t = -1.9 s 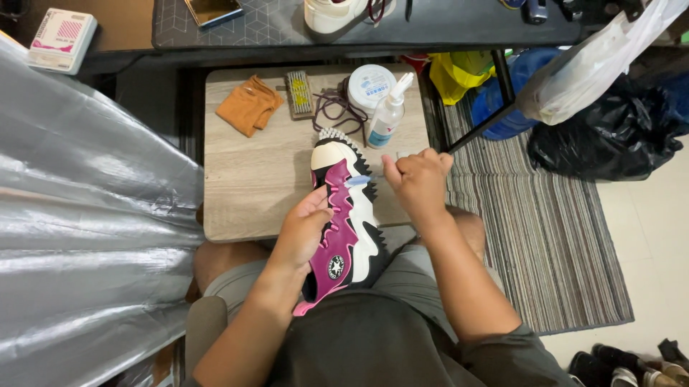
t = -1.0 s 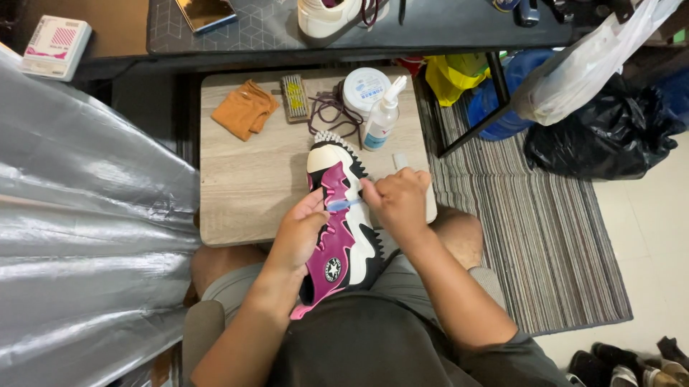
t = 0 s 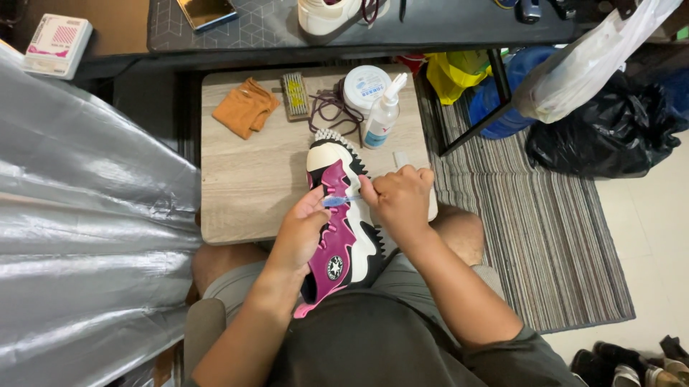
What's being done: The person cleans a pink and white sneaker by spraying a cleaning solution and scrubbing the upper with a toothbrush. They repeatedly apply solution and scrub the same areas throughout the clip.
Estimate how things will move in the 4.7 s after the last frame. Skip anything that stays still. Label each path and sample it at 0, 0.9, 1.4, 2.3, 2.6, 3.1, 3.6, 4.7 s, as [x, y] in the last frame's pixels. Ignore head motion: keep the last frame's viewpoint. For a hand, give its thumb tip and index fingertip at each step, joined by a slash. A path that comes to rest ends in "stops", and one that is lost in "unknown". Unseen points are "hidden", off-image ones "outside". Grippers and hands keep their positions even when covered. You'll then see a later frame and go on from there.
blue toothbrush: [349, 200] [347, 202] [364, 184] [350, 202] [355, 197] [363, 176] [360, 184] [358, 185]
right hand: [360, 177]/[381, 201] [359, 181]/[379, 203] [379, 164]/[398, 187] [358, 180]/[382, 198] [358, 177]/[385, 190] [366, 153]/[389, 167] [358, 161]/[383, 169] [370, 156]/[386, 178]

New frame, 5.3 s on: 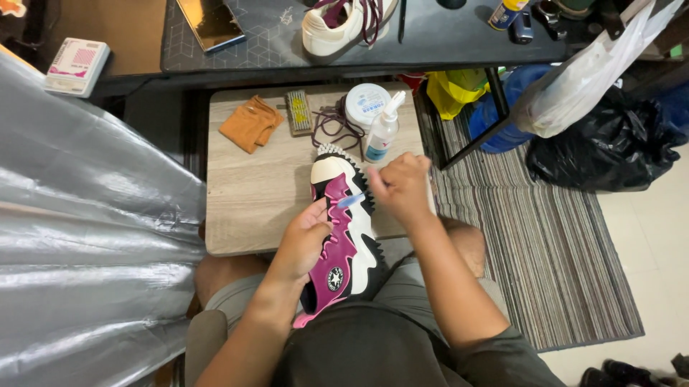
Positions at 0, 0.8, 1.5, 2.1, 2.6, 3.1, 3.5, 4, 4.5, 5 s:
blue toothbrush: [360, 197] [363, 193] [362, 192] [357, 198] [349, 207] [350, 205] [346, 207] [363, 192] [364, 205] [368, 222]
right hand: [369, 171]/[385, 191] [374, 168]/[389, 187] [375, 167]/[390, 187] [365, 174]/[380, 193] [356, 182]/[372, 201] [355, 179]/[374, 197] [355, 179]/[372, 197] [377, 169]/[392, 189] [377, 207]/[386, 219] [375, 244]/[368, 217]

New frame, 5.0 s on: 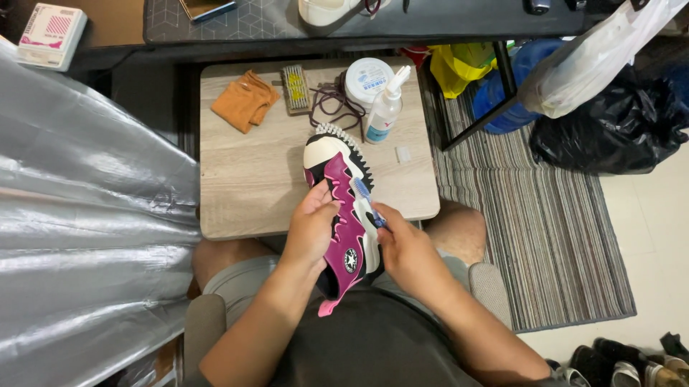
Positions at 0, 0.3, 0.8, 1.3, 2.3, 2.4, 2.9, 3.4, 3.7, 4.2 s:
blue toothbrush: [372, 207] [361, 188] [360, 190] [357, 186] [358, 195] [351, 210] [357, 202] stops
left hand: [341, 207]/[334, 176] [342, 207]/[336, 176] [342, 201]/[345, 175] [341, 199]/[346, 172] [342, 205]/[337, 170] [343, 206]/[337, 171] [341, 202]/[348, 172] stops
right hand: [380, 231]/[372, 202] [363, 212]/[354, 193] [372, 230]/[363, 192] [369, 234]/[360, 192] [367, 245]/[362, 202] [364, 261]/[357, 218] [366, 255]/[362, 207] [368, 248]/[364, 200] [367, 251]/[362, 204] [362, 251]/[362, 203]

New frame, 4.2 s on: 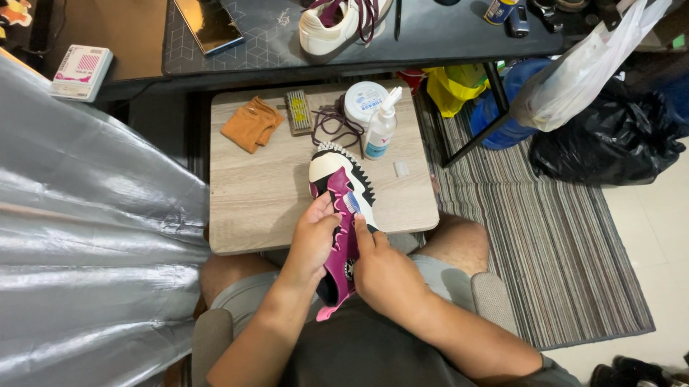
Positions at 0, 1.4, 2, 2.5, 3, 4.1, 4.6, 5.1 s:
blue toothbrush: [356, 212] [352, 222] [355, 199] [344, 213] [351, 211] [351, 196] [354, 207] [351, 212]
right hand: [363, 262]/[361, 217] [368, 271]/[359, 232] [363, 245]/[359, 206] [362, 256]/[352, 226] [363, 252]/[354, 222] [363, 238]/[355, 202] [365, 249]/[357, 213] [361, 259]/[356, 218]

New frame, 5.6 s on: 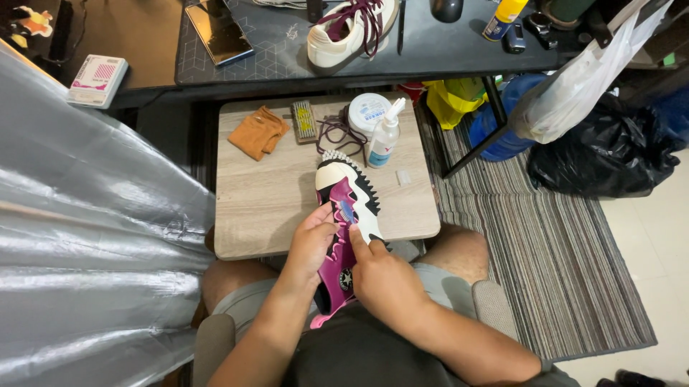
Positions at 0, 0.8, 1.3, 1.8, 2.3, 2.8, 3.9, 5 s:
right hand: [361, 266]/[355, 227] [358, 265]/[348, 233] [363, 277]/[356, 236] [365, 266]/[358, 225] [366, 272]/[359, 229] [365, 270]/[360, 229] [367, 266]/[361, 243] [371, 255]/[367, 231]

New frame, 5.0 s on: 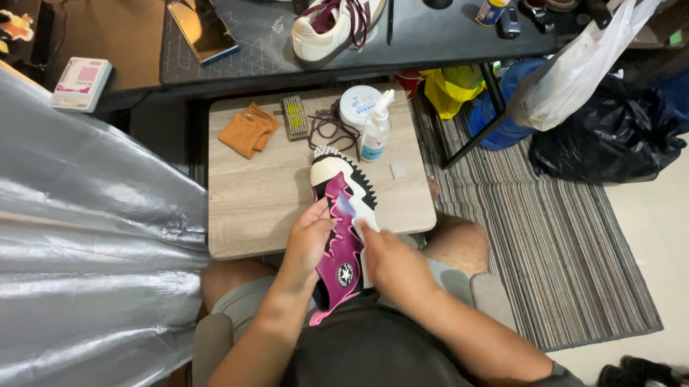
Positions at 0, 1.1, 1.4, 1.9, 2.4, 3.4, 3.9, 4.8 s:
blue toothbrush: [353, 214] [350, 225] [358, 215] [369, 203] [364, 212] [364, 215] [356, 223] [358, 219]
right hand: [369, 249]/[364, 225] [365, 253]/[358, 234] [370, 245]/[363, 226] [378, 232]/[373, 214] [373, 238]/[367, 225] [373, 246]/[367, 229] [365, 250]/[359, 235] [370, 247]/[362, 232]

